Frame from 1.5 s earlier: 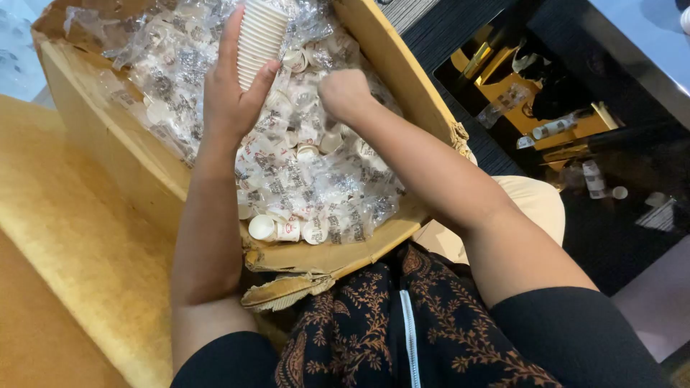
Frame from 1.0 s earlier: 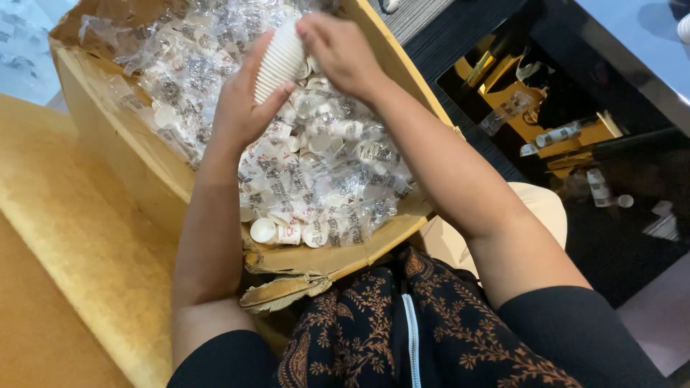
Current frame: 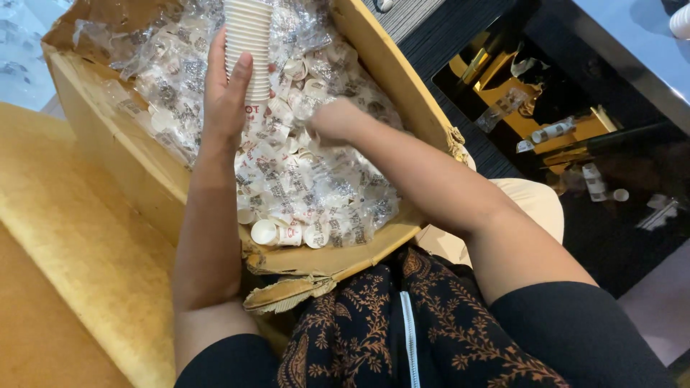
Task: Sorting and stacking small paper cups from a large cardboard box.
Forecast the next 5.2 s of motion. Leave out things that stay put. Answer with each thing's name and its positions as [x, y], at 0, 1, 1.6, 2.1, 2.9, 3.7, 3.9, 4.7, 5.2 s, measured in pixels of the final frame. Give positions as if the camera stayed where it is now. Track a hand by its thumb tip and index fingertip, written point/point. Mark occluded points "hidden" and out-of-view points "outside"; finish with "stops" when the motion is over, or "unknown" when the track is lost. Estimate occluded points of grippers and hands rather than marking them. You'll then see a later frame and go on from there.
tall stack of white paper cups: [249, 52] [266, 69] [253, 97] outside outside outside outside hidden hidden
crumpled clear plastic wrappers: [321, 200] [321, 200] [321, 200] [321, 200] [321, 200] [321, 200] [324, 178] [251, 102] [265, 122]
left hand: [246, 55]/[233, 20] [259, 74]/[249, 32] [218, 63]/[266, 58] [231, 59]/[293, 54] [301, 120]/[300, 94] [291, 119]/[290, 98] [271, 91]/[266, 78] [296, 143]/[273, 128] [252, 94]/[249, 92]
right hand: [326, 136]/[320, 139] [263, 145]/[245, 23] [251, 132]/[258, 70] [438, 36]/[440, 1] outside [380, 155]/[374, 155] [357, 224]/[342, 217] [276, 119]/[291, 97] [330, 176]/[294, 165]

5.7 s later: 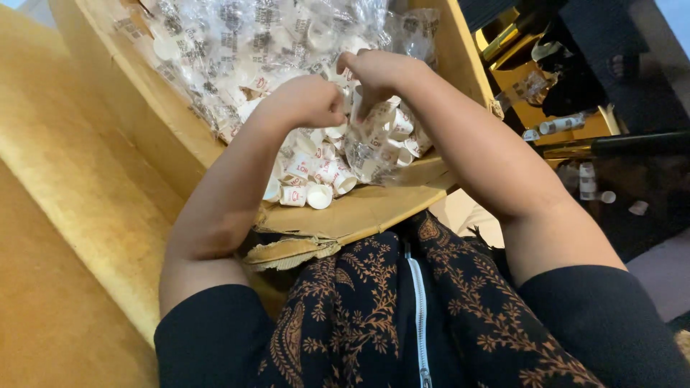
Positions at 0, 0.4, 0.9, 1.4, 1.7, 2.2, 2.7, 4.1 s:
short stack of white paper cups: hidden [325, 52] [301, 42] [298, 45] [299, 46] outside [291, 16] [297, 30]
small white paper cup with red print: hidden hidden [362, 10] [310, 21] hidden hidden hidden hidden
left hand: [335, 110]/[328, 109] [340, 72]/[323, 43] [293, 71]/[285, 27] [314, 78]/[301, 37] [327, 68]/[310, 28] outside [329, 47]/outside [327, 39]/outside
right hand: [366, 118]/[349, 67] [333, 51]/[324, 26] [340, 35]/outside [318, 34]/outside [297, 71]/[281, 22] [286, 103]/[281, 98] outside [312, 7]/[315, 20]

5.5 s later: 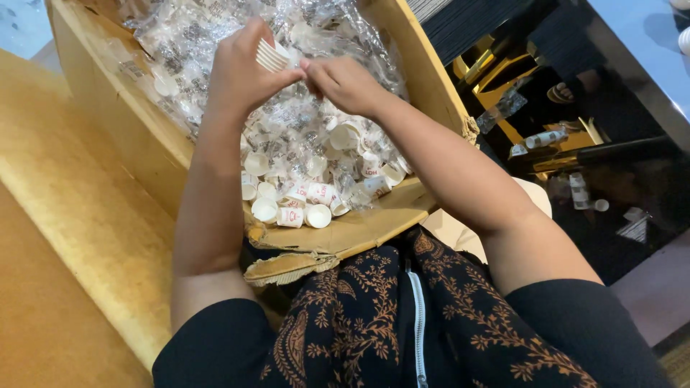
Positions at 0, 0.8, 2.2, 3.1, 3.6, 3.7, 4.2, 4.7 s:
short stack of white paper cups: [271, 57] [259, 38] [238, 45] [225, 30] [268, 45] [274, 66] [218, 39] hidden
left hand: [305, 72]/[269, 47] [287, 48]/[264, 7] [264, 41]/[239, 25] [255, 22]/[229, 7] [296, 64]/[277, 19] [297, 73]/[284, 22] [247, 24]/[230, 29] unknown
right hand: [306, 61]/[311, 82] outside/[343, 17] [294, 99]/[283, 63] [318, 127]/[314, 119] unknown

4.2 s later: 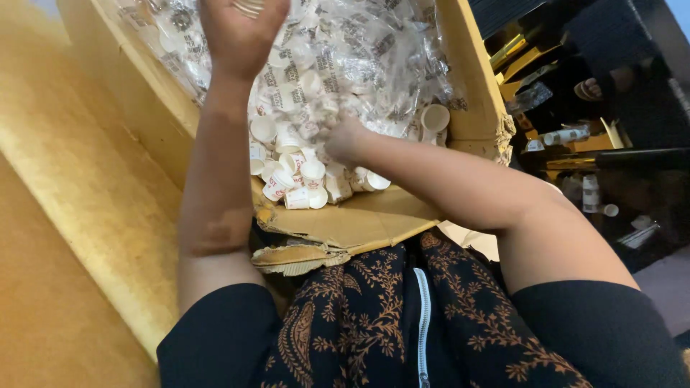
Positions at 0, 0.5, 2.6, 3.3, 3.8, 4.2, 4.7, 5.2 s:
short stack of white paper cups: [248, 8] hidden outside outside outside [304, 17] [299, 18] [286, 0]
right hand: [352, 173]/[331, 156] [336, 122]/[340, 123] [330, 124]/[341, 101] [331, 114]/[338, 109] [313, 90]/[330, 73] outside outside/[325, 12] [354, 174]/[347, 162]

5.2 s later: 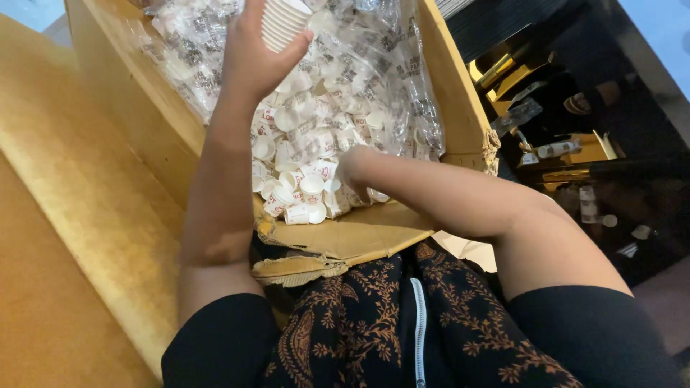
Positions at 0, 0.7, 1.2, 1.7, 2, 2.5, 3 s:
short stack of white paper cups: [282, 24] [297, 26] [314, 56] [277, 31] [299, 34] stops
small white paper cup with red print: hidden [331, 115] [344, 39] hidden hidden hidden hidden
left hand: [301, 31]/outside [317, 44]/outside [323, 82]/[326, 7] [300, 34]/outside [316, 49]/[300, 10] [321, 53]/outside [315, 53]/outside
right hand: [353, 185]/[345, 174] [333, 108]/[325, 102] [347, 30]/[344, 22] [314, 186]/[295, 177] [321, 174]/[314, 175] [330, 101]/[319, 59] [326, 17]/outside

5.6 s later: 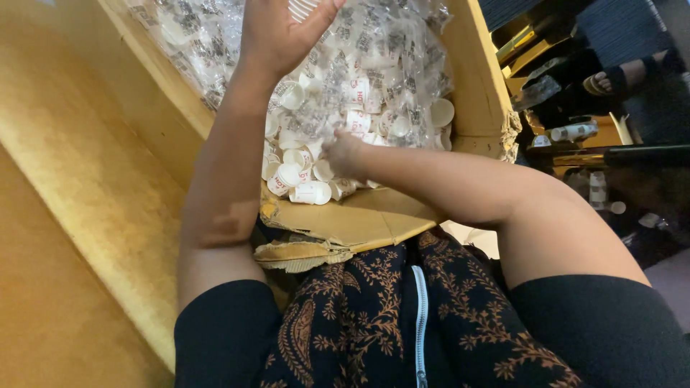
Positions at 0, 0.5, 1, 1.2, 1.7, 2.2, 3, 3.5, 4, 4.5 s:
short stack of white paper cups: hidden hidden [323, 6] [321, 5] [334, 6] outside [331, 20] [327, 13] [324, 5] [347, 4]
small white paper cup with red print: hidden hidden [345, 69] [344, 67] outside hidden hidden hidden hidden hidden
right hand: [347, 170]/[331, 162] [337, 143]/[330, 131] [347, 97]/[351, 79] [351, 89]/[348, 72] outside [324, 129]/[318, 113] outside [350, 177]/[327, 166] [353, 173]/[346, 169] [362, 195]/[343, 189]

